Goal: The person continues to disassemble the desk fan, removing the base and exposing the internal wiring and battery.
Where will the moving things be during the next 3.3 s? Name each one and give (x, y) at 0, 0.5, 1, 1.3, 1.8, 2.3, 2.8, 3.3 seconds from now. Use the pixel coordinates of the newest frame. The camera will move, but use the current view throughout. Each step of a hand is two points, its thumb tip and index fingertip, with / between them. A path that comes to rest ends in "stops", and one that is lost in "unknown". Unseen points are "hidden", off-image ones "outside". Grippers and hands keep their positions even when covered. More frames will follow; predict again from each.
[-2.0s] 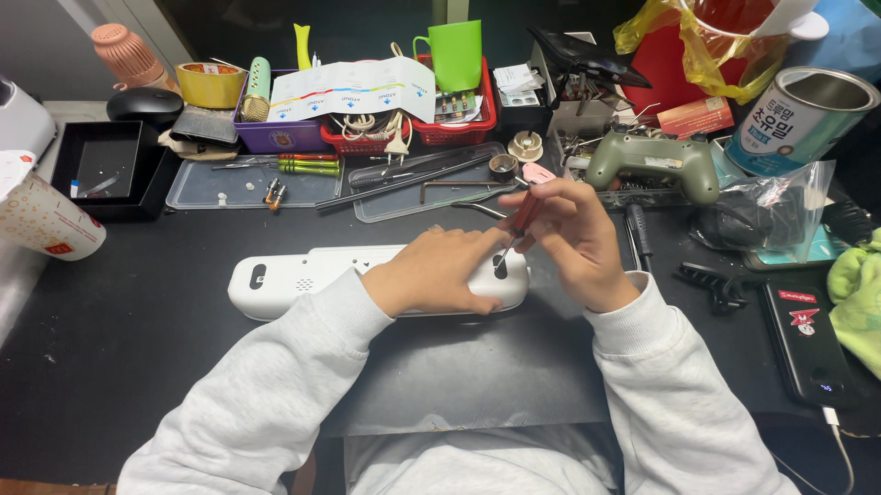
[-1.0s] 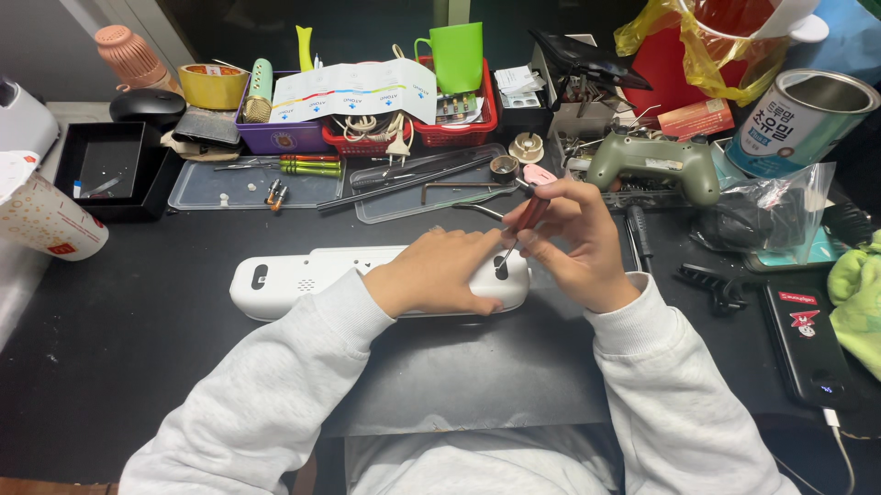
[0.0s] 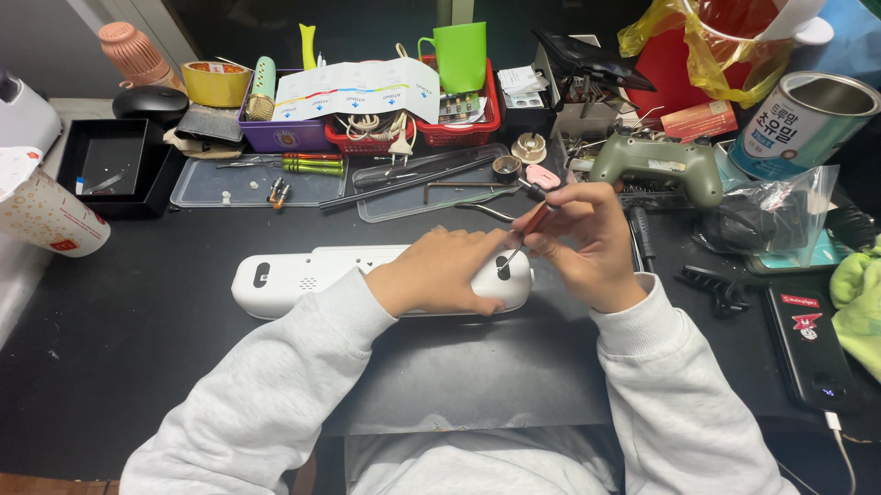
red-handled screwdriver: (530, 230) (530, 231) (539, 229) (530, 226) (539, 230) (545, 229) (548, 237) (566, 223)
long white plastic device: (381, 282) (381, 281) (381, 281) (381, 282) (382, 282) (381, 283) (383, 287) (364, 300)
left hand: (501, 310)/(509, 243) (501, 309)/(510, 245) (501, 310)/(510, 246) (500, 311)/(509, 247) (497, 312)/(509, 247) (497, 316)/(513, 246) (497, 320)/(517, 253) (480, 328)/(498, 252)
right hand: (525, 238)/(549, 198) (537, 228)/(532, 194) (529, 234)/(552, 194) (537, 221)/(531, 179) (533, 232)/(551, 198) (528, 231)/(557, 198) (527, 242)/(556, 212) (565, 212)/(597, 182)

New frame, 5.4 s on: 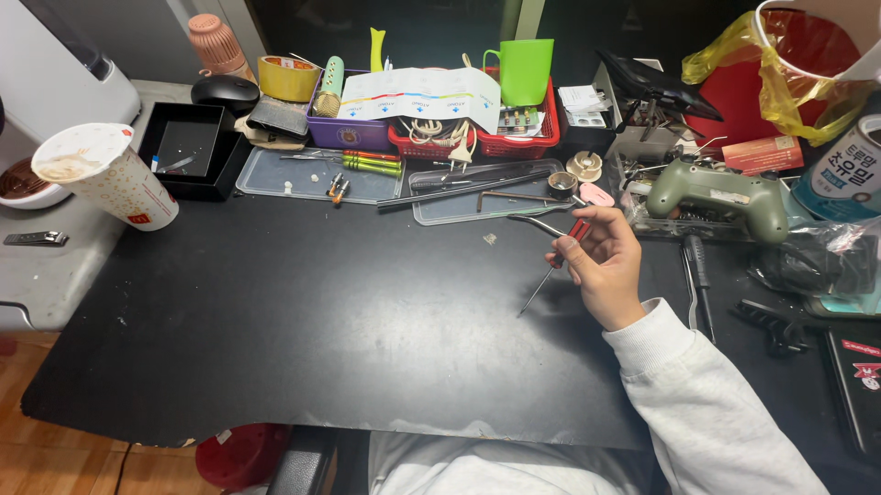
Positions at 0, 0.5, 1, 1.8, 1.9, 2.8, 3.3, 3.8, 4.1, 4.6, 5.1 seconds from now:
red-handled screwdriver: (557, 256) (563, 255) (569, 250) (757, 205) (769, 202) (760, 205) (686, 216) (652, 226) (654, 227) (654, 231) (650, 233)
long white plastic device: hidden hidden hidden (526, 322) (543, 310) (535, 301) stops
right hand: (562, 237)/(575, 213) (571, 232)/(581, 213) (580, 226)/(590, 207) (823, 168)/(823, 160) (847, 164)/(843, 159) (822, 169)/(821, 158) (731, 179)/(740, 160) (684, 195)/(687, 173) (682, 198)/(685, 177) (683, 199)/(681, 181) (681, 200)/(679, 182)

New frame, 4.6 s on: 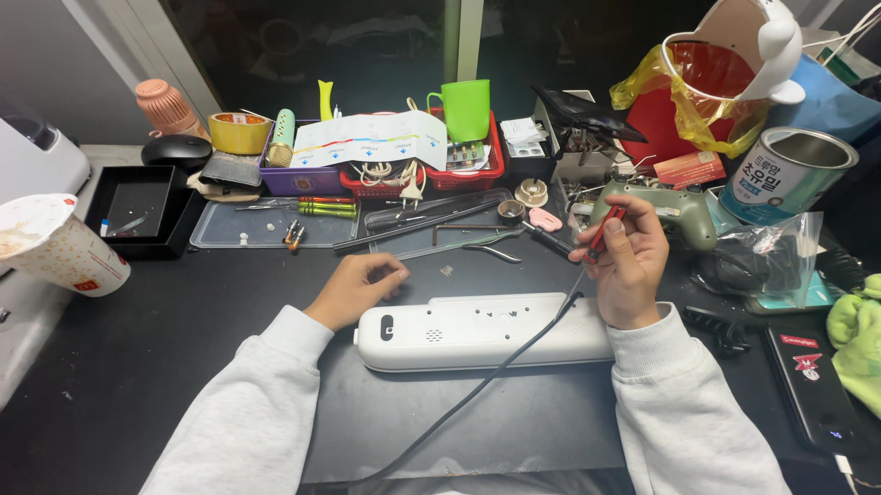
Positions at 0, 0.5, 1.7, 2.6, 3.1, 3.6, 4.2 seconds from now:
left hand: (403, 273)/(407, 275) (402, 273)/(406, 275) (400, 274)/(405, 277) (400, 273)/(403, 276) (401, 273)/(404, 276) (400, 271)/(406, 276) (432, 395)/(442, 306)

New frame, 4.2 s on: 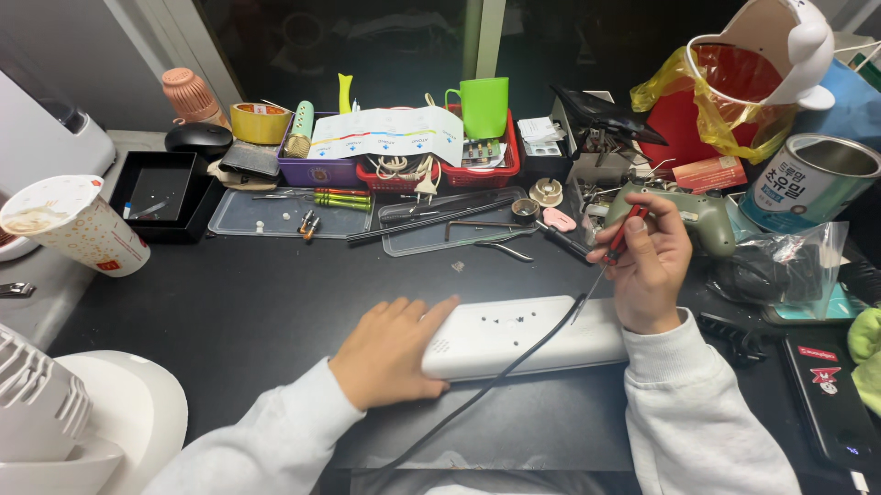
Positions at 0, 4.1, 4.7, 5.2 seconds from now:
red-handled screwdriver: (611, 254) hidden (613, 328) hidden
white round desk fan: (62, 415) (439, 304) (491, 277) (486, 279)
right hand: (634, 218)/(632, 200) (511, 416)/(532, 420) (549, 366)/(561, 368) (543, 390)/(573, 377)

